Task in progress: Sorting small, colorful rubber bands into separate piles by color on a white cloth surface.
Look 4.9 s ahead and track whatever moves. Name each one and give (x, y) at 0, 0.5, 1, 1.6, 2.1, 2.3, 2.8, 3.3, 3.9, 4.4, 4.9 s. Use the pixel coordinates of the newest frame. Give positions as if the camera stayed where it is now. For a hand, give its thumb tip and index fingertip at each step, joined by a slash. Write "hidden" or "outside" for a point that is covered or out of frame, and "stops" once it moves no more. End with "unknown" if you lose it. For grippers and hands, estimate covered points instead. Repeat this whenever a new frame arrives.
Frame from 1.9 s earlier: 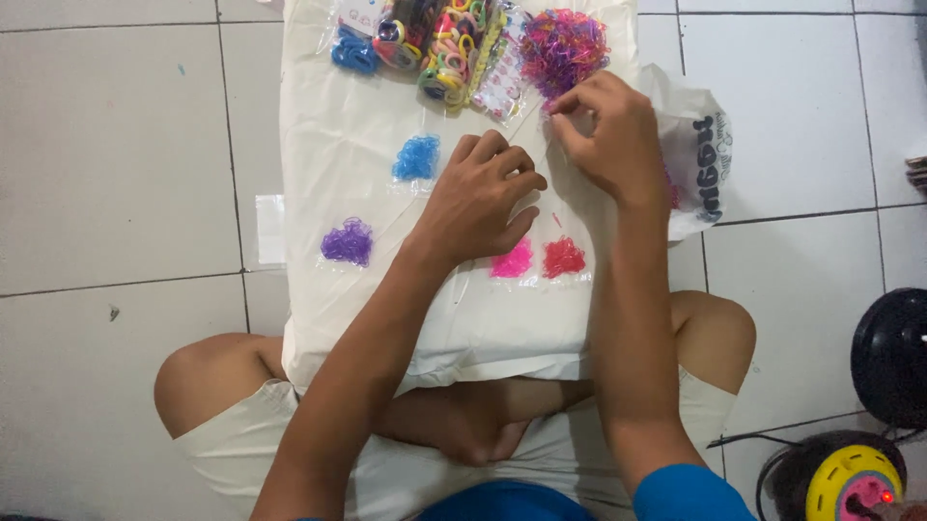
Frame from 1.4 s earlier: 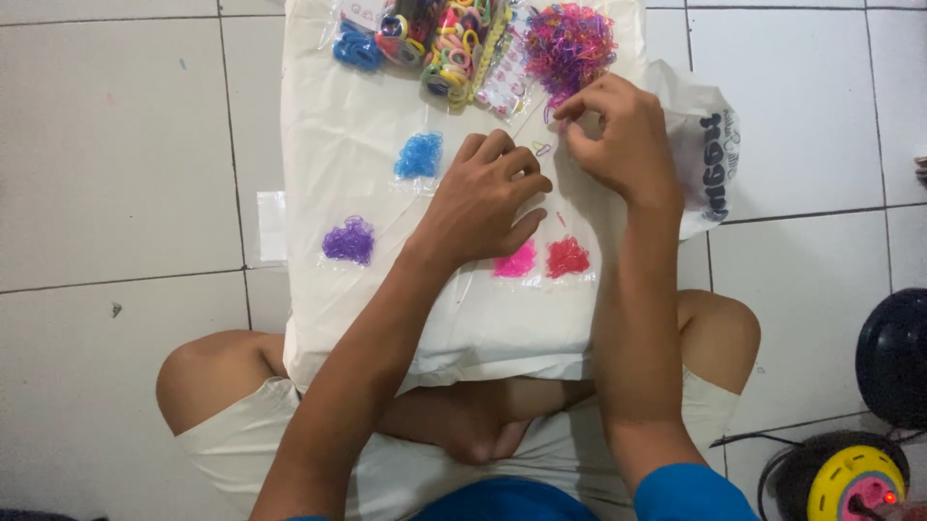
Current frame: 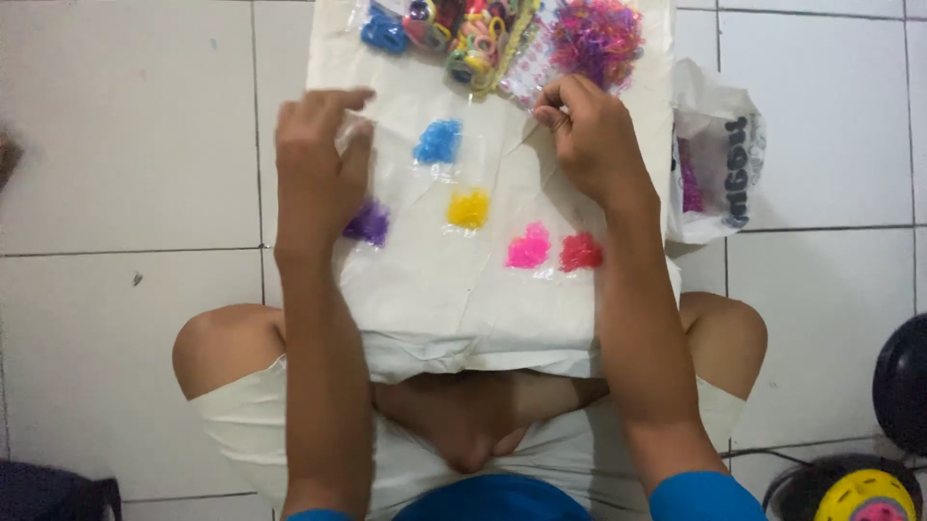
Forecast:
small clear bag of purple rubber bands: (366, 221) (382, 239) (447, 231) (406, 206) (374, 193) (380, 193) (389, 199) (393, 200) (393, 200) (408, 198) (410, 191)
small clear bag of blue rubber bands: (437, 142) (437, 142) (437, 142) (437, 142) (436, 199) stops
small clear bag of yellow rubber bands: (468, 208) (468, 208) (468, 208) (468, 208) (460, 243) stops
tiny purple rubber band: hidden hidden (596, 125) (596, 125) (596, 125) (596, 125) (596, 125) (596, 125) (589, 130) (545, 110) (437, 167)
left hand: (363, 134)/(372, 97) (380, 186)/(386, 182) (392, 170)/(398, 165) (387, 155)/(394, 144) (323, 142)/(330, 135) (340, 143)/(343, 135) (359, 146)/(365, 139) (365, 142)/(369, 138) (373, 139)/(377, 141) (406, 156)/(409, 159) (429, 164)/(438, 179)
right hand: (540, 113)/(542, 109) (522, 124)/(526, 121) (520, 135)/(515, 118) (497, 153)/(480, 115) (441, 212)/(433, 199) (491, 143)/(466, 121) (577, 140)/(559, 142) (612, 113)/(606, 100) (600, 128)/(592, 107) (551, 107)/(548, 107) (435, 169)/(438, 165)

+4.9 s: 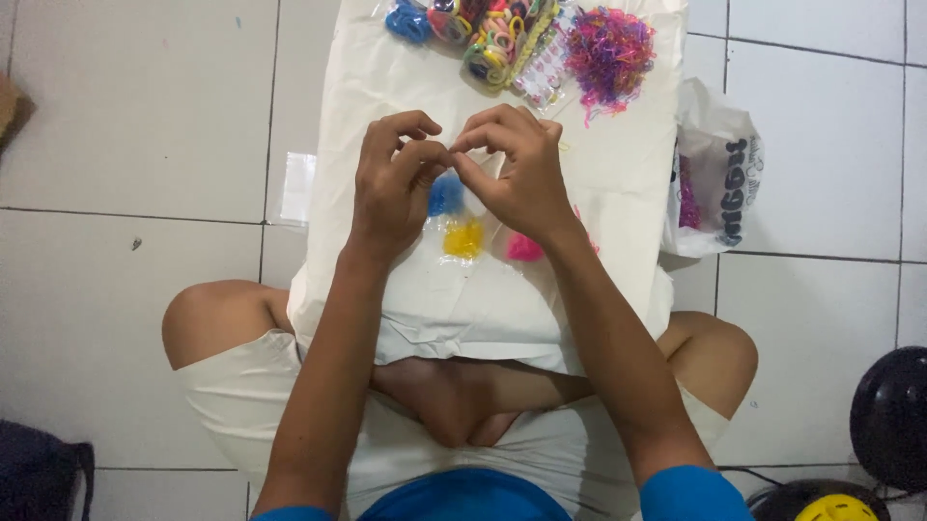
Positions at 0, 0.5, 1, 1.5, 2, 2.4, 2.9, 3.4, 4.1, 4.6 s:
small clear bag of purple rubber bands: (421, 173) (423, 166) (431, 166) (434, 170) (383, 151) (386, 154) (373, 155) stops
tiny yellow rubber band: (566, 148) (566, 148) (566, 148) (566, 148) (566, 148) (566, 144) (530, 138) hidden hidden hidden
left hand: (442, 149)/(450, 165) (479, 167)/(436, 101) (468, 171)/(442, 112) (458, 196)/(463, 122) (410, 146)/(373, 88) (409, 144)/(378, 93) (476, 158)/(477, 152) (487, 170)/(486, 175) (491, 174)/(487, 175) (484, 169)/(480, 172)
right hand: (447, 155)/(450, 152) (462, 149)/(457, 151) (456, 170)/(457, 156) (456, 202)/(444, 176) (632, 117)/(609, 99) (577, 147)/(571, 134) (540, 133)/(543, 131) (490, 165)/(492, 170) (497, 227)/(477, 212) (649, 130)/(628, 110)

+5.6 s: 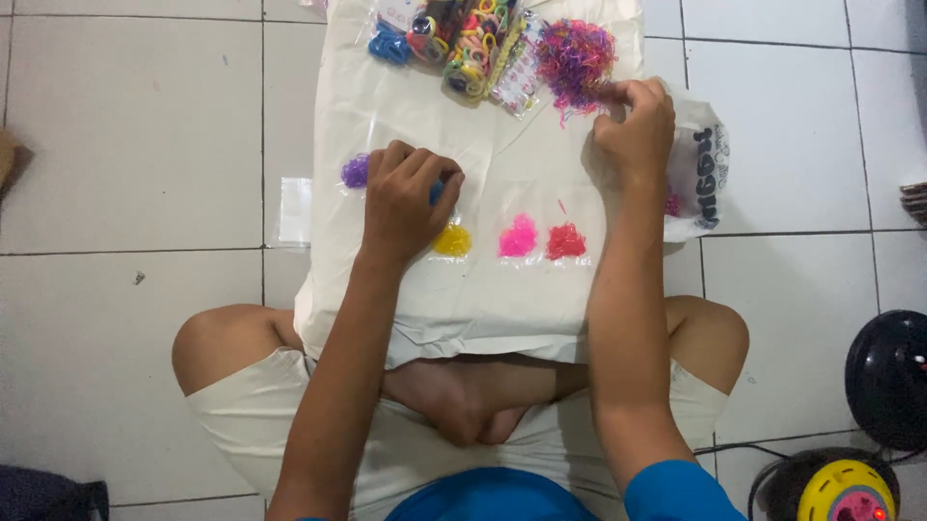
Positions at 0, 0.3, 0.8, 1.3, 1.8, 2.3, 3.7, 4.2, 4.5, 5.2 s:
tiny pink rubber band: hidden hidden hidden hidden hidden hidden hidden (558, 114) (562, 117) (563, 146)
left hand: (456, 176)/(453, 176) (454, 176)/(451, 179) (456, 181)/(453, 178) (456, 187)/(453, 187) (462, 189)/(459, 188) (468, 190)/(463, 188) (469, 188)/(464, 185) (467, 189)/(463, 186) (470, 189)/(463, 186) (515, 197)/(513, 174)
right hand: (611, 120)/(601, 98) (618, 117)/(606, 85) (618, 110)/(606, 101) (625, 103)/(617, 83) (624, 110)/(608, 98) (624, 91)/(602, 87) (574, 149)/(576, 149) (564, 121)/(569, 124) (574, 127)/(578, 124) (569, 149)/(584, 146)

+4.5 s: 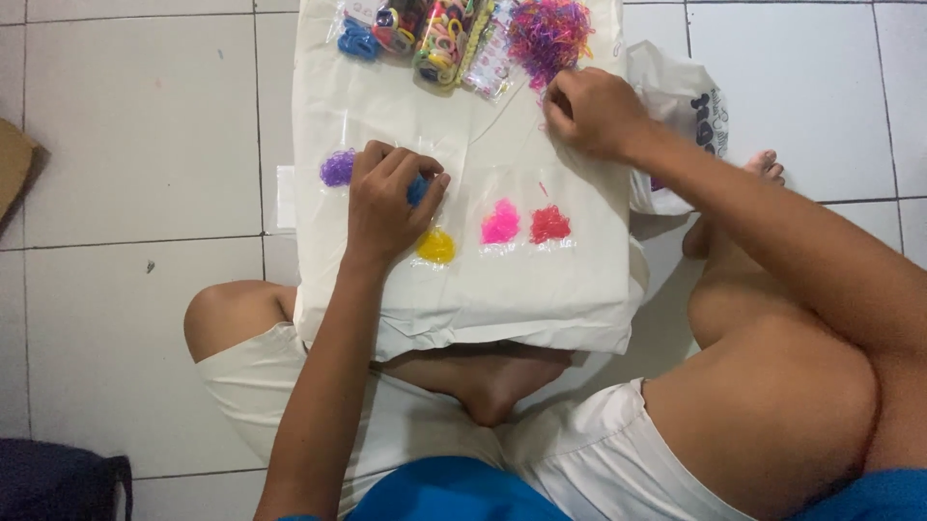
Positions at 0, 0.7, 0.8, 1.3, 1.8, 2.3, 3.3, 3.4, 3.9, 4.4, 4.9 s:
small clear bag of pink rubber bands: (500, 223) (500, 223) (500, 223) (509, 222) (499, 225) (509, 210) (502, 216) (500, 216) (498, 209) (495, 182) (492, 151)
tiny pink rubber band: (543, 100) (544, 129) (543, 130) (513, 158) hidden hidden hidden hidden hidden hidden hidden
left hand: (443, 178)/(435, 175) (488, 184)/(483, 160) (496, 184)/(487, 162) (497, 181)/(492, 180) (519, 176)/(514, 175) (493, 161)/(488, 158) (485, 167)/(480, 166) (485, 166)/(479, 166) (479, 161)/(475, 164) (470, 159)/(450, 109) (472, 150)/(462, 123)
right hand: (556, 109)/(560, 106) (550, 132)/(565, 127) (551, 129)/(559, 127) (522, 153)/(522, 148) (530, 174)/(532, 179) (599, 82)/(565, 73) (587, 98)/(583, 90) (591, 102)/(583, 92) (583, 115)/(580, 106) (503, 175)/(499, 167) (512, 121)/(504, 131)

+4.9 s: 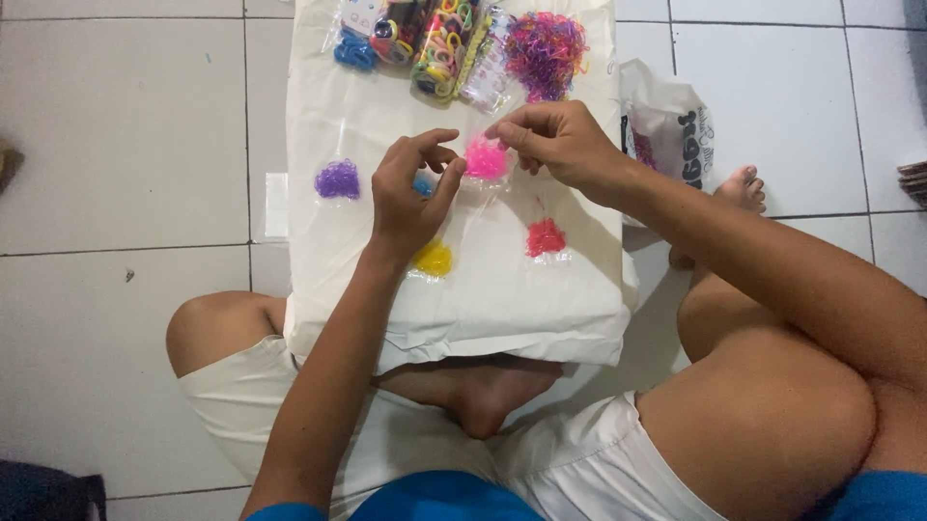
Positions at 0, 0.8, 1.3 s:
small clear bag of pink rubber bands: (485, 158) (482, 211) (482, 211)
left hand: (462, 157)/(452, 130) (426, 147)/(424, 130) (429, 148)/(427, 132)
right hand: (501, 129)/(493, 139) (531, 139)/(540, 138) (515, 186)/(534, 182)

